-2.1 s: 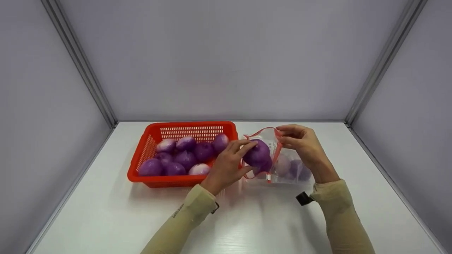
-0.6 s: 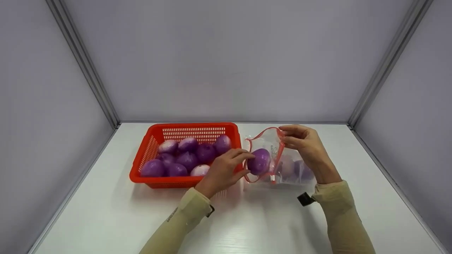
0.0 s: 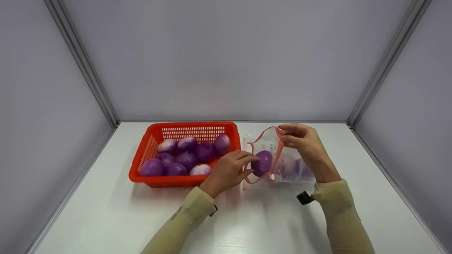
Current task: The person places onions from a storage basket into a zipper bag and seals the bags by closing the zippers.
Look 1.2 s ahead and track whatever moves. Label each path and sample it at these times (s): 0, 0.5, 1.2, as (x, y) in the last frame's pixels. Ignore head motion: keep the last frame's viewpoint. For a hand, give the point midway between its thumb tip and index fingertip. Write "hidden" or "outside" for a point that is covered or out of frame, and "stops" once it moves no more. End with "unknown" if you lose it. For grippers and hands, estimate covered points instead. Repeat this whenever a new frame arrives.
left hand: (258, 164) (253, 162) (209, 150)

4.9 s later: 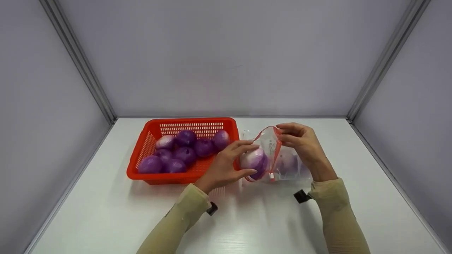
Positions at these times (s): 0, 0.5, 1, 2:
white and purple onion: (252, 159) (257, 156) (265, 147) (272, 145)
left hand: (258, 158) (262, 155) (263, 152) (219, 144)
right hand: (277, 130) (276, 129) (278, 127) (286, 123)

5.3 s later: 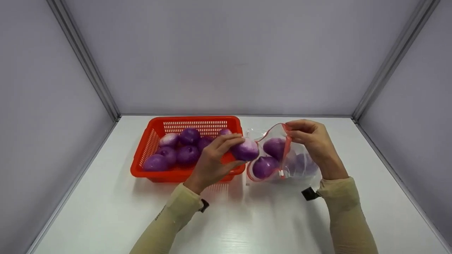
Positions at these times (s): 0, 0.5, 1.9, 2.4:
purple onion with pale end: (245, 150) (262, 157) (270, 151) (271, 148)
left hand: (245, 150) (263, 159) (273, 162) (254, 151)

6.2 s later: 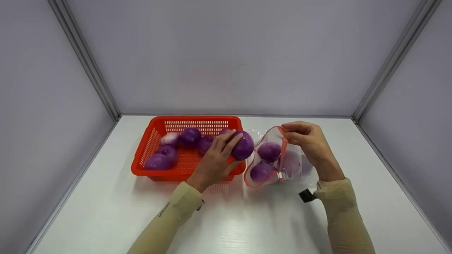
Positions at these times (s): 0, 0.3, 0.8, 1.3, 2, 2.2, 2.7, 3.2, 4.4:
dark purple onion: (241, 145) (245, 145) (257, 151) (269, 156) (269, 152) stops
left hand: (243, 148) (247, 150) (260, 155) (269, 159) (268, 164) (268, 166) (259, 162) (256, 155) (257, 147)

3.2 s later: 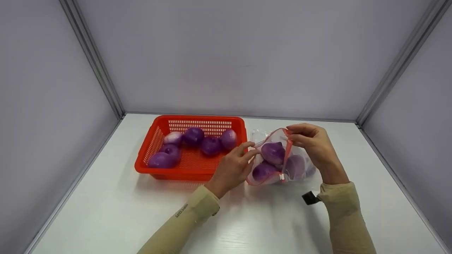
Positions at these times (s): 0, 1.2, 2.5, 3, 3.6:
clear zipper bag with red seal: (282, 159) (283, 160) (280, 157) (285, 154) (288, 146)
left hand: (258, 156) (260, 148) (254, 134) (256, 130) (257, 112)
right hand: (287, 131) (289, 132) (307, 177) (323, 156) (333, 133)

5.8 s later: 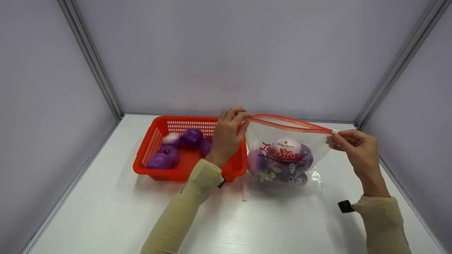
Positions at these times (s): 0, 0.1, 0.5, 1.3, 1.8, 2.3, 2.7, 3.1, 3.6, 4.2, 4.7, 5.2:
left hand: (253, 118) (261, 118) (307, 131) (325, 132) (330, 136) (327, 136) (316, 133) (311, 134) (310, 134) (312, 134) (310, 136) (301, 132)

